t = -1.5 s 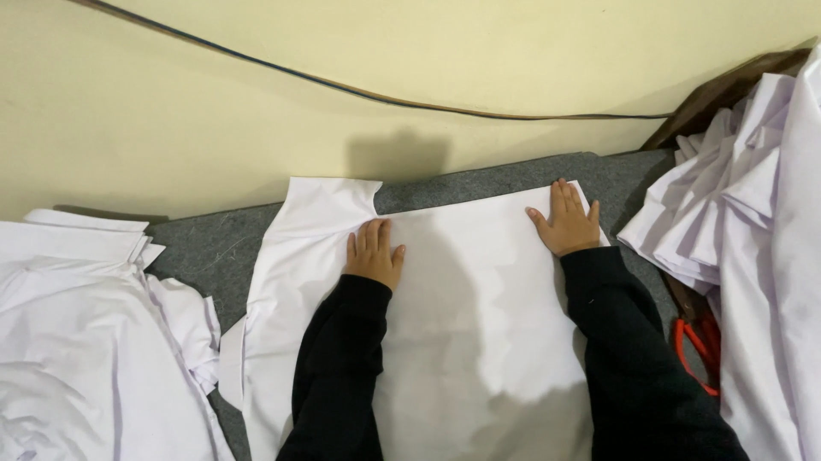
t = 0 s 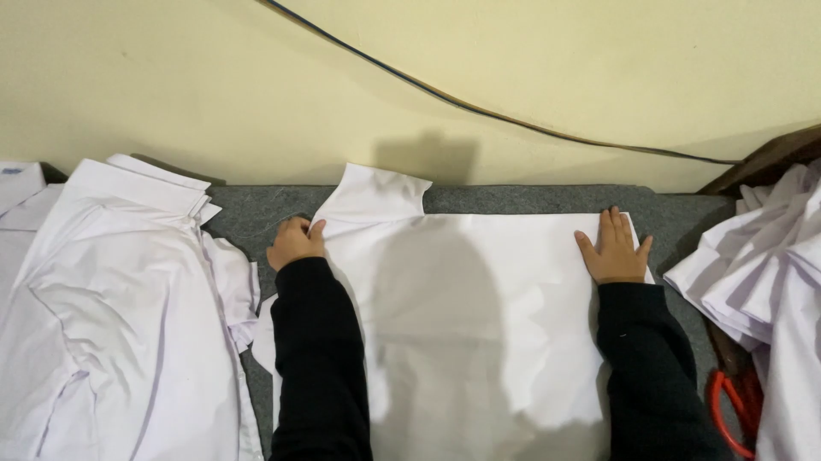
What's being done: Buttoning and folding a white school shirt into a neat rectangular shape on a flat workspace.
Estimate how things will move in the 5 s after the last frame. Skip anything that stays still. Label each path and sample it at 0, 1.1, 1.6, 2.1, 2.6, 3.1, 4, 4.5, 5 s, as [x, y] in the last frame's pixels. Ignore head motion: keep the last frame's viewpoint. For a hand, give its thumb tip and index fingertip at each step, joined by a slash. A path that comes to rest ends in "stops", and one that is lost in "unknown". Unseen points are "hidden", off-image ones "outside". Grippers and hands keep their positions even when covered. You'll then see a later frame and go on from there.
left hand: [321, 220]/[307, 229] [351, 243]/[335, 227] [336, 240]/[332, 220] [334, 236]/[336, 222] [335, 239]/[335, 225] [337, 238]/[335, 226] [373, 245]/[354, 213] [359, 235]/[349, 214] [362, 378]/[333, 339]
right hand: [578, 229]/[604, 212] [578, 229]/[603, 212] [580, 230]/[605, 212] [452, 217]/[461, 198] [411, 182]/[416, 170] [416, 194]/[424, 171] [578, 233]/[592, 211] [574, 269]/[596, 234] [588, 436]/[620, 395]

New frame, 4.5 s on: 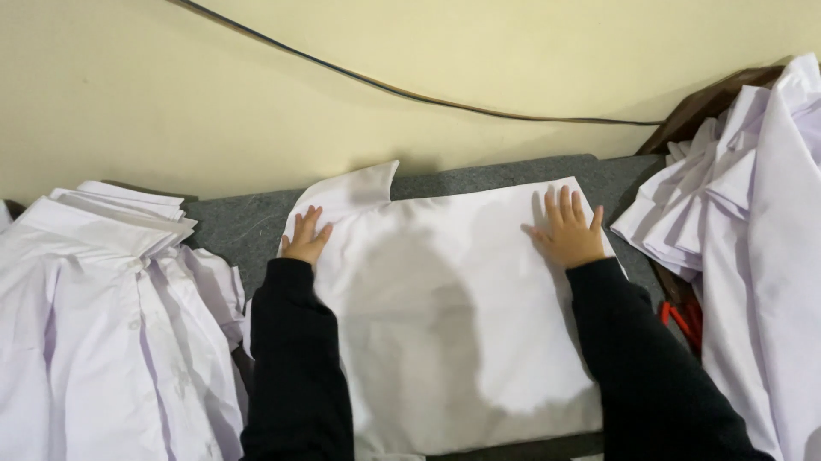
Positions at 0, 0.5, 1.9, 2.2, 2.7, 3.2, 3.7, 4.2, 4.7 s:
white short-sleeved school shirt: [434, 320] [441, 321] [447, 321] [449, 322] [452, 320] [448, 319] [442, 320] stops
left hand: [332, 227]/[320, 210] [349, 353]/[318, 324] [286, 439]/[269, 453] [303, 458]/outside [296, 457]/outside [293, 457]/outside outside outside outside
right hand: [531, 230]/[546, 197] [558, 371]/[583, 333] [611, 398]/[655, 362] [613, 413]/[660, 376] [616, 410]/[648, 380] [614, 410]/[645, 382] [612, 413]/[646, 382] [668, 408]/[685, 392] [669, 401]/[685, 412]

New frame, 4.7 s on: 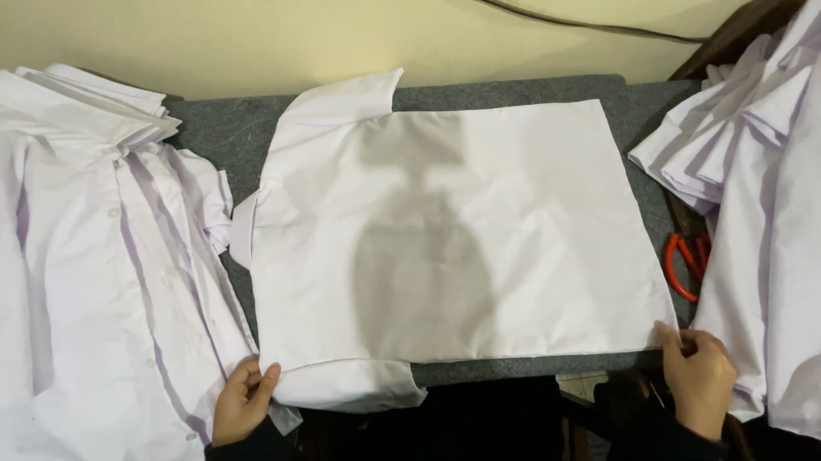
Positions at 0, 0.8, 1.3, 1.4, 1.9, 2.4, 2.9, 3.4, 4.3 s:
left hand: [274, 369]/[277, 369] [277, 371]/[274, 375] [273, 378]/[256, 376] [262, 372]/[244, 365] [379, 303]/[356, 271] [380, 305]/[356, 272] [372, 309]/[351, 275] [290, 304]/[311, 269] [299, 263]/[327, 232]
right hand: [666, 326]/[679, 339] [677, 331]/[688, 340] [672, 337]/[700, 337] [665, 327]/[704, 322] [391, 323]/[399, 279] [438, 311]/[454, 266] [603, 290]/[642, 268] [656, 280]/[628, 271] [485, 214]/[434, 210]

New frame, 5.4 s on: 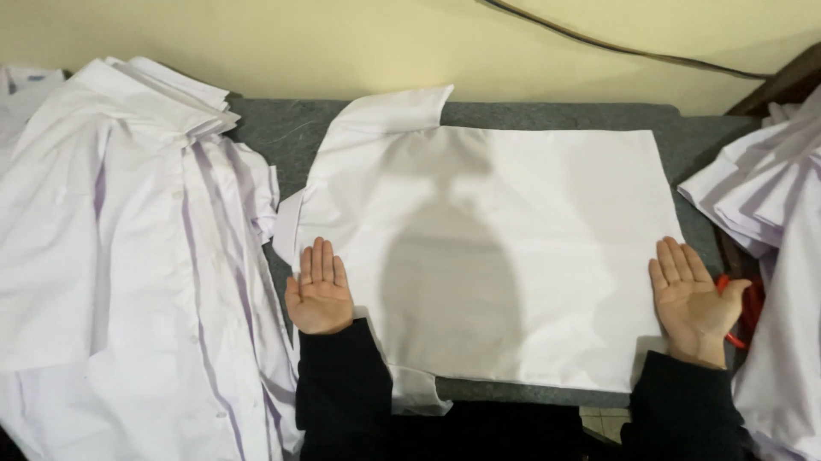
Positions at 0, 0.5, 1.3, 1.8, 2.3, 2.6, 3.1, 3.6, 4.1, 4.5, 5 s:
left hand: [291, 280]/[309, 250] [282, 270]/[298, 249] [279, 334]/[290, 300] [256, 377]/[265, 346] [269, 341]/[274, 325] [294, 341]/[281, 335] [295, 346]/[289, 355] [280, 344]/[269, 332] [287, 371]/[285, 337] [294, 365]/[323, 343] [277, 356]/[301, 347]
right hand: [752, 279]/[683, 247] [751, 280]/[683, 248] [578, 317]/[523, 297] [755, 355]/[699, 322] [753, 361]/[746, 350] [717, 371]/[721, 373] [706, 369]/[722, 380] [736, 367]/[757, 351] [738, 393]/[722, 365] [734, 388]/[705, 357] [753, 393]/[724, 376]

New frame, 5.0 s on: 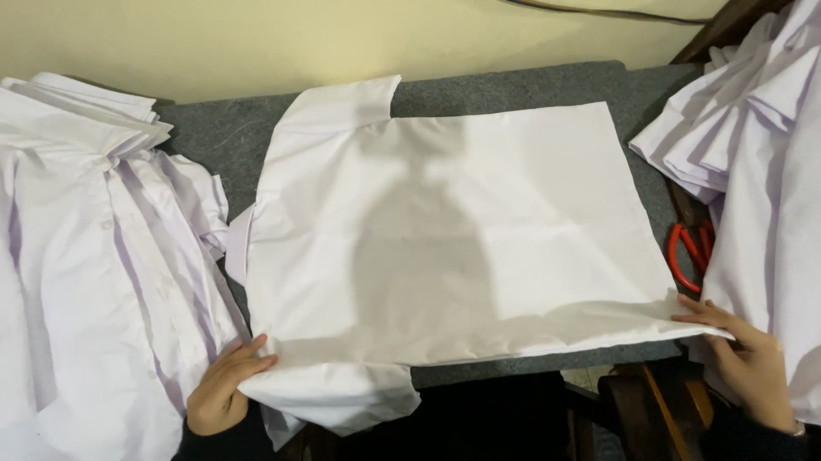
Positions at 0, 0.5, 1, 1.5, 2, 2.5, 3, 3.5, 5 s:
white short-sleeved school shirt: [443, 241] [438, 227] [437, 219] stops
left hand: [242, 371]/[267, 357] [247, 310]/[254, 303] [264, 286]/[263, 286] [261, 287]/[263, 287] [269, 289]/[261, 306] [266, 292]/[259, 315] [279, 329]/[301, 300] [304, 224]/[293, 236] [423, 299]/[422, 288]
right hand: [705, 333]/[678, 320] [679, 270]/[689, 273] [646, 242]/[664, 269] [670, 251]/[669, 269] [660, 242]/[666, 267] [658, 241]/[664, 265] [587, 267]/[595, 248] [551, 270]/[551, 252] [445, 316]/[436, 285]

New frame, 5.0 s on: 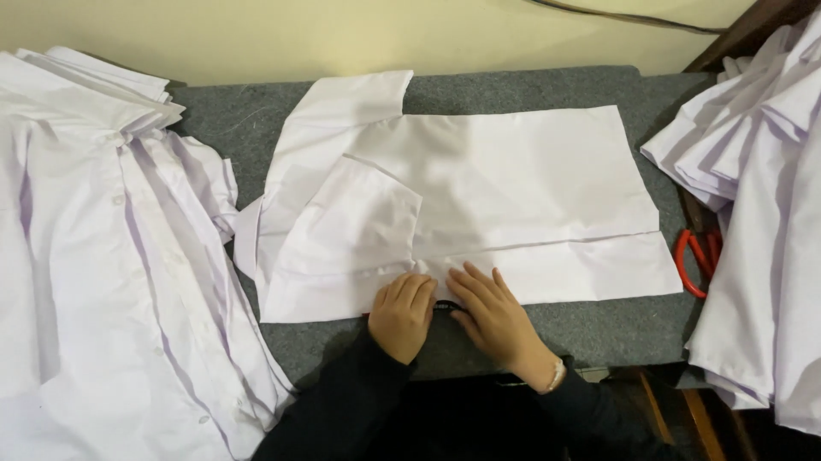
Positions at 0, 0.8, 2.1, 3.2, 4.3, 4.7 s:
left hand: [435, 294]/[434, 282] [428, 303]/[410, 261] [446, 298]/[439, 261] stops
right hand: [456, 311]/[449, 279] [453, 321]/[459, 270] [474, 316]/[484, 263] [603, 279]/[615, 248] [652, 239]/[667, 229] [510, 309]/[518, 256]

